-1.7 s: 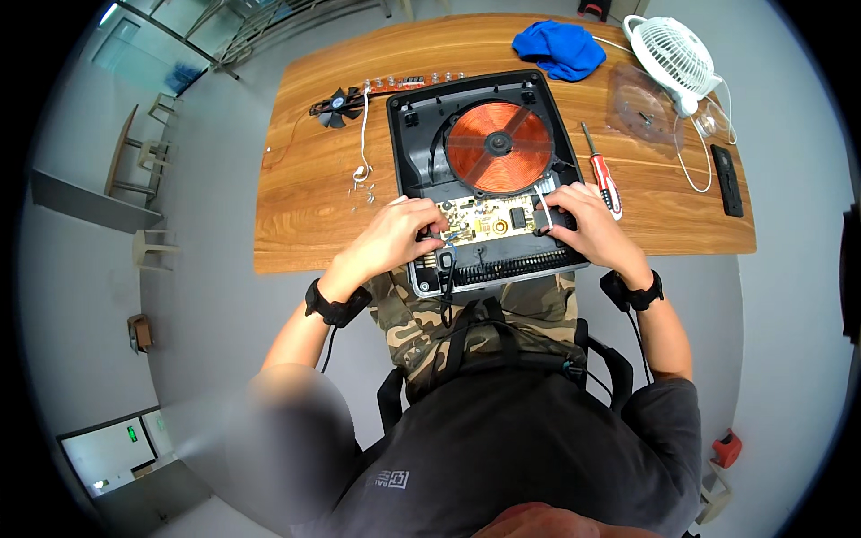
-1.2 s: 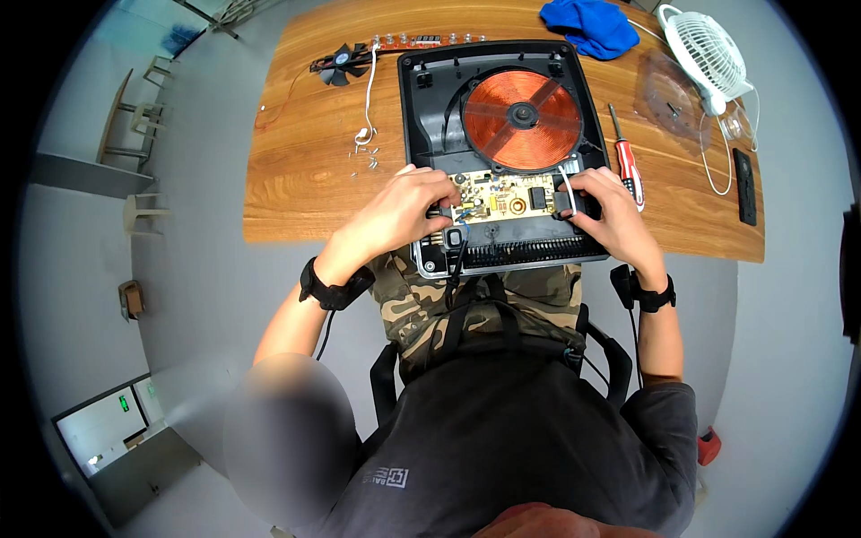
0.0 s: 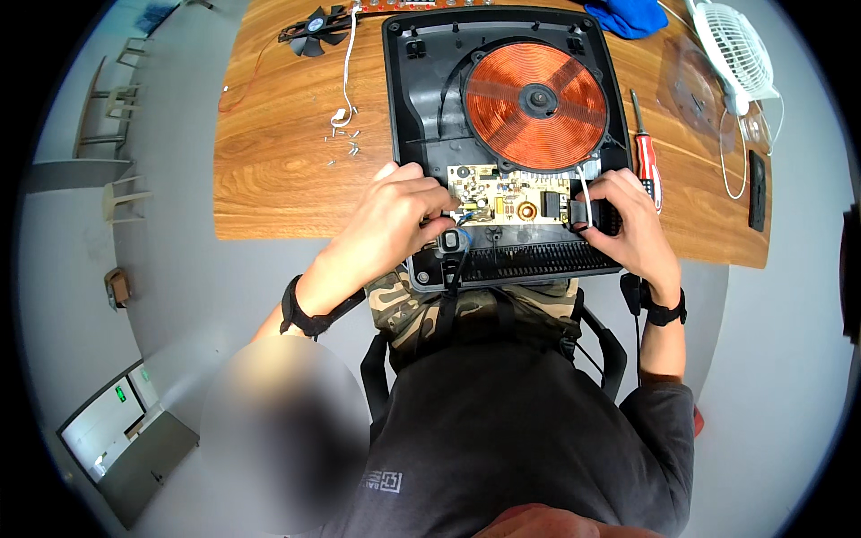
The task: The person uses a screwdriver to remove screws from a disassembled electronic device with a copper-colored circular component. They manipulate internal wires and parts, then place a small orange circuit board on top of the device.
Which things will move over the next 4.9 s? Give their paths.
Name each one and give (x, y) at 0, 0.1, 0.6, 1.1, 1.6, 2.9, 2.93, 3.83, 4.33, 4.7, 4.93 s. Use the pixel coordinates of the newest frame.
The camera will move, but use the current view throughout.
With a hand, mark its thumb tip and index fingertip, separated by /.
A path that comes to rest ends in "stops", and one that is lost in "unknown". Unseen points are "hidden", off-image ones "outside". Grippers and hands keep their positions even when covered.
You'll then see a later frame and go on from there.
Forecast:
red and white flag-patterned screwdriver: (644, 151) (644, 151) (644, 151) (644, 151) (644, 151) (644, 151) (644, 151) (643, 152) (689, 167) (660, 147) (620, 140)
left hand: (448, 228)/(451, 208) (447, 225)/(453, 206) (445, 223)/(449, 206) (447, 217)/(452, 205) (445, 212)/(451, 202) (440, 206)/(448, 195) (439, 207)/(446, 197) (444, 213)/(446, 198) (347, 166)/(342, 158) (331, 159)/(328, 149) (332, 156)/(327, 149)
right hand: (589, 225)/(592, 202) (589, 224)/(592, 201) (587, 222)/(591, 199) (588, 222)/(593, 198) (591, 221)/(594, 199) (584, 219)/(588, 193) (582, 220)/(586, 194) (635, 185)/(655, 165) (692, 204)/(695, 187) (692, 185)/(687, 162) (660, 175)/(655, 147)

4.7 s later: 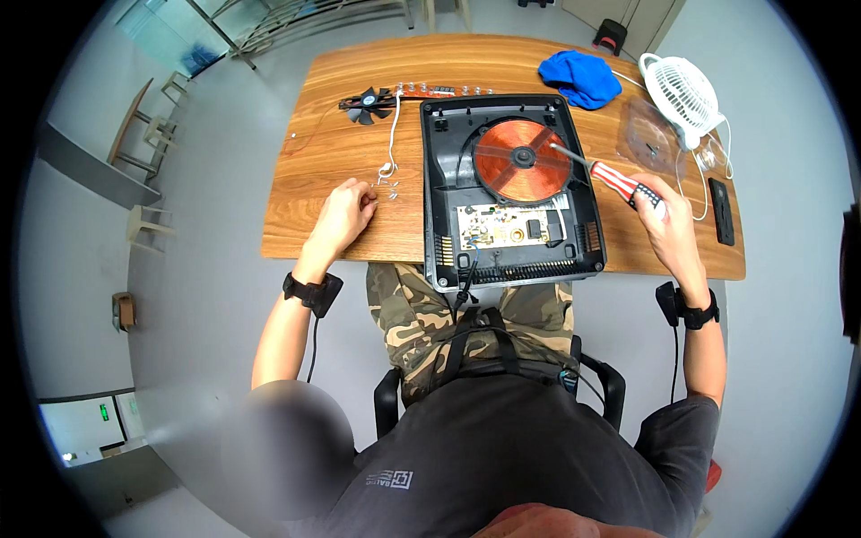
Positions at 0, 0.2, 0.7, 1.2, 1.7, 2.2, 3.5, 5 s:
red and white flag-patterned screwdriver: (609, 176) (577, 174) (555, 197) (557, 206) (554, 203) (551, 194) (553, 197) (521, 196)
left hand: (371, 206)/(370, 198) (371, 205)/(368, 198) (356, 164)/(355, 157) (363, 151)/(358, 149) (350, 151)/(348, 148) (348, 166)/(350, 163) (355, 172)/(355, 168) (453, 200)/(454, 190)
right hand: (636, 195)/(632, 183) (606, 189)/(602, 173) (584, 209)/(580, 194) (586, 221)/(582, 203) (583, 218)/(578, 199) (581, 206)/(574, 187) (584, 209)/(577, 194) (548, 207)/(539, 184)

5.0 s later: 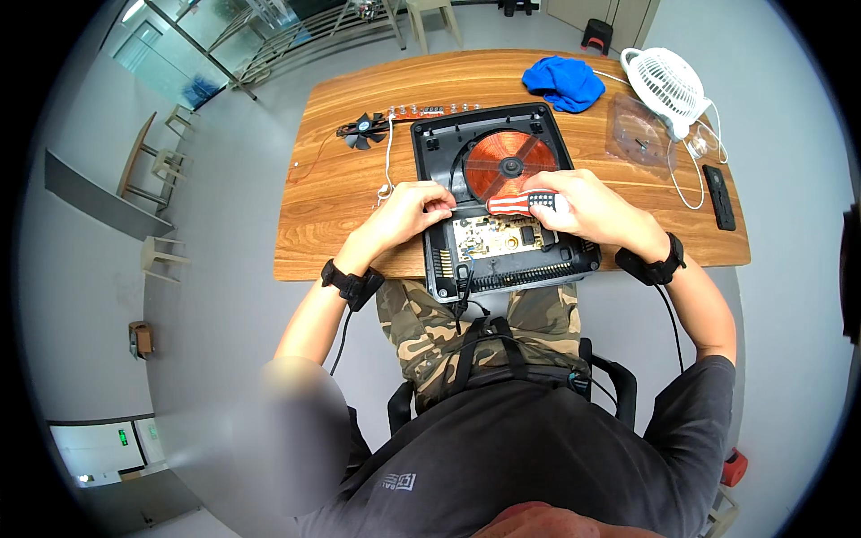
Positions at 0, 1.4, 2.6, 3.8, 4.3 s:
red and white flag-patterned screwdriver: (509, 204) (514, 193) (508, 193) (488, 194) (478, 195)
left hand: (449, 214)/(449, 205) (451, 232)/(452, 210) (457, 248)/(439, 237) stops
right hand: (534, 212)/(525, 191) (531, 198)/(538, 174) (525, 193)/(535, 173) (499, 196)/(504, 170) (483, 200)/(491, 171)

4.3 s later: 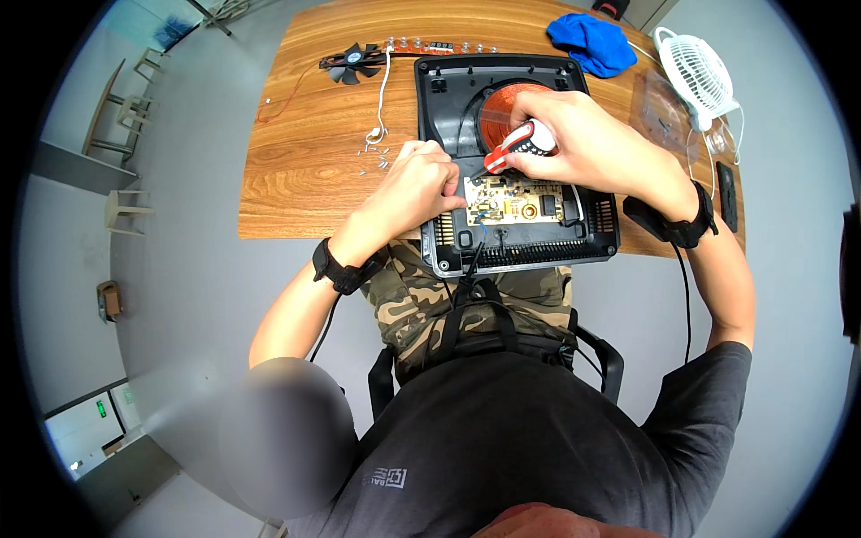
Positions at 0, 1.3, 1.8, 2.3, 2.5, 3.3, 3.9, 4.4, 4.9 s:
red and white flag-patterned screwdriver: (504, 156) (472, 145) (481, 151) (478, 149) (477, 148) (479, 148) (472, 152) stops
right hand: (513, 164)/(523, 129) (456, 130)/(476, 106) (468, 134)/(508, 113) (470, 142)/(479, 104) (456, 135)/(481, 108) (470, 137)/(473, 101) (464, 144)/(458, 107) (476, 147)/(477, 110) (465, 149)/(496, 117)

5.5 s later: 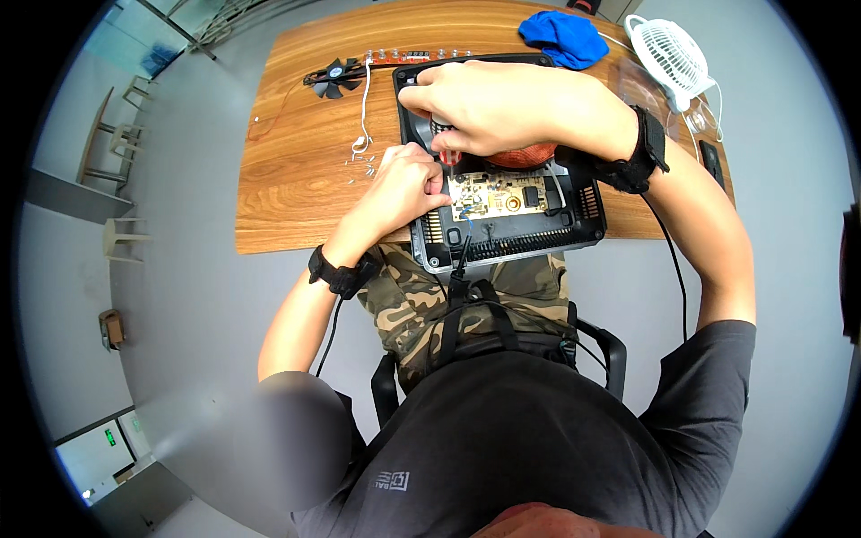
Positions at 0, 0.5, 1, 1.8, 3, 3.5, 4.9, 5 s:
red and white flag-patterned screwdriver: (448, 151) (447, 152) (451, 152) (452, 149) hidden hidden (472, 139) (473, 139)
left hand: (446, 202)/(427, 194) (446, 203)/(426, 193) (446, 201)/(428, 192) (445, 203)/(428, 196) (360, 164)/(364, 155) (364, 163)/(362, 160) (436, 188)/(433, 181) (437, 188)/(434, 180)
right hand: (437, 144)/(433, 112) (446, 144)/(429, 112) (442, 152)/(449, 118) (460, 159)/(463, 133) (466, 158)/(464, 135) (463, 159)/(467, 138) (475, 146)/(475, 119) (476, 145)/(475, 119)

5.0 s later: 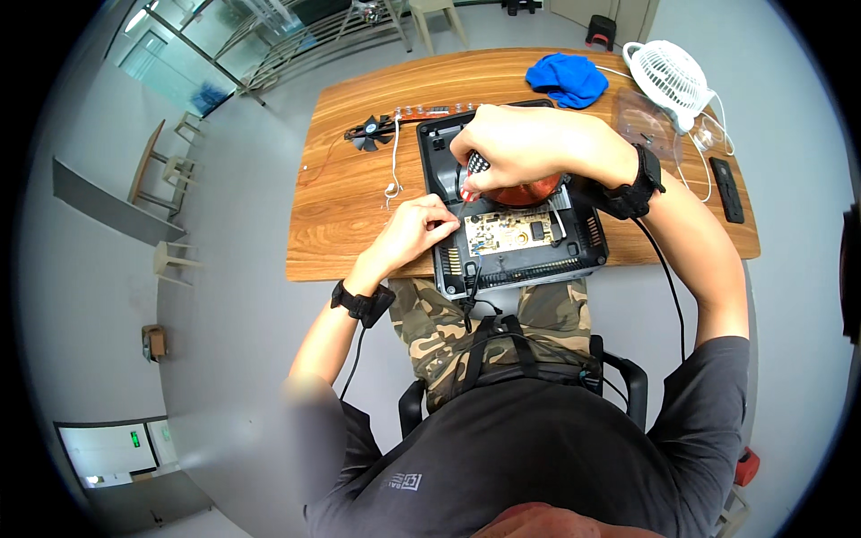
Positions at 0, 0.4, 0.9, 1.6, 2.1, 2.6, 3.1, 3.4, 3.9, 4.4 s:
red and white flag-patterned screwdriver: (472, 183) (475, 185) (474, 188) (474, 193) (479, 203) (473, 212) stops
left hand: (456, 227)/(454, 221) (455, 226)/(454, 218) (455, 228)/(454, 222) (459, 229)/(455, 223) (468, 240)/(461, 233) (469, 246)/(460, 239) (465, 252)/(465, 244) (463, 253)/(464, 242) (470, 258)/(466, 238) (469, 258)/(466, 235)
right hand: (473, 188)/(475, 166) (472, 192)/(477, 169) (473, 194)/(479, 173) (474, 195)/(479, 174) (478, 204)/(481, 178) (476, 214)/(472, 190) (478, 222)/(476, 198) stops

